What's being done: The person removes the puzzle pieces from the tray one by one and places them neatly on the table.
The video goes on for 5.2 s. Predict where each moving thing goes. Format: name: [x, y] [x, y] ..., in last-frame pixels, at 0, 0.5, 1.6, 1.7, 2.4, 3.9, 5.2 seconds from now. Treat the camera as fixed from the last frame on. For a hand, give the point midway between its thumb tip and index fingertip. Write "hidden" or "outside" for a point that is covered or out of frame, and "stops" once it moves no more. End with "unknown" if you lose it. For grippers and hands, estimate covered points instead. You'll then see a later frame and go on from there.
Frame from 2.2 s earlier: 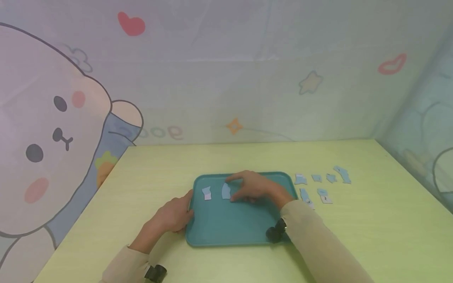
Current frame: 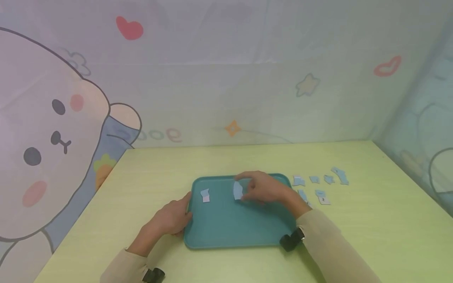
elongated light blue puzzle piece: hidden [242, 191] [257, 192] [259, 191] [275, 185] [318, 175] [339, 185]

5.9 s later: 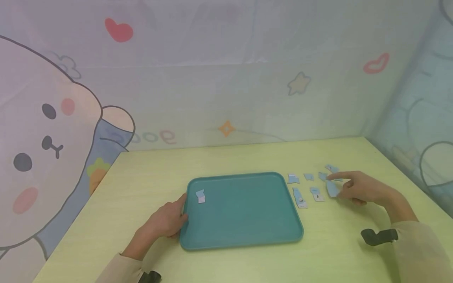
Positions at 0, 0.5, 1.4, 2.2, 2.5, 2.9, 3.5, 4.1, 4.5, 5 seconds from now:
right hand: [324, 184] [324, 186] [324, 187] [318, 170] [316, 167] [310, 164] [293, 164] [271, 166] [260, 169] [247, 173]

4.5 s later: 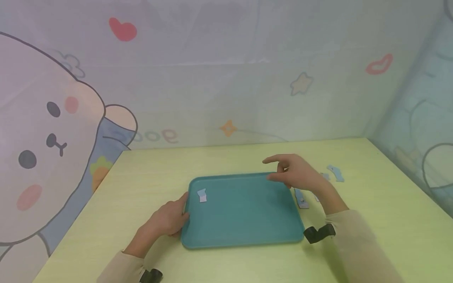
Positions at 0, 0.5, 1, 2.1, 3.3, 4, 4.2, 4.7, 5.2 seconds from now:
blue and white puzzle piece: [202, 196] [202, 196] [202, 196] [202, 196] [202, 197] [204, 195] [207, 192] [214, 185] [223, 181]
right hand: [261, 169] [249, 172] [234, 176] [211, 184] [205, 192] [207, 190] [208, 188] [215, 183] [225, 179]

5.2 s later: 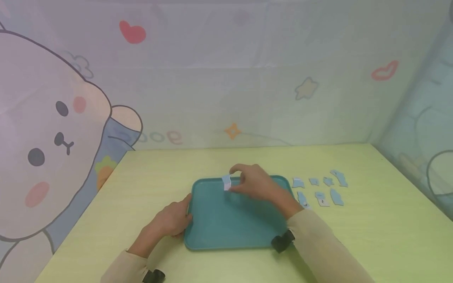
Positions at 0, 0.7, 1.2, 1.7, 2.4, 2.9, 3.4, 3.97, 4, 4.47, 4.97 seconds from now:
blue and white puzzle piece: [226, 182] [240, 183] [249, 180] [261, 176] [285, 175] [298, 169] [322, 166] [338, 173] [338, 173] [344, 180] [348, 188]
right hand: [228, 180] [240, 179] [249, 178] [261, 175] [282, 174] [296, 168] [317, 166] [332, 172] [332, 172] [338, 178] [342, 186]

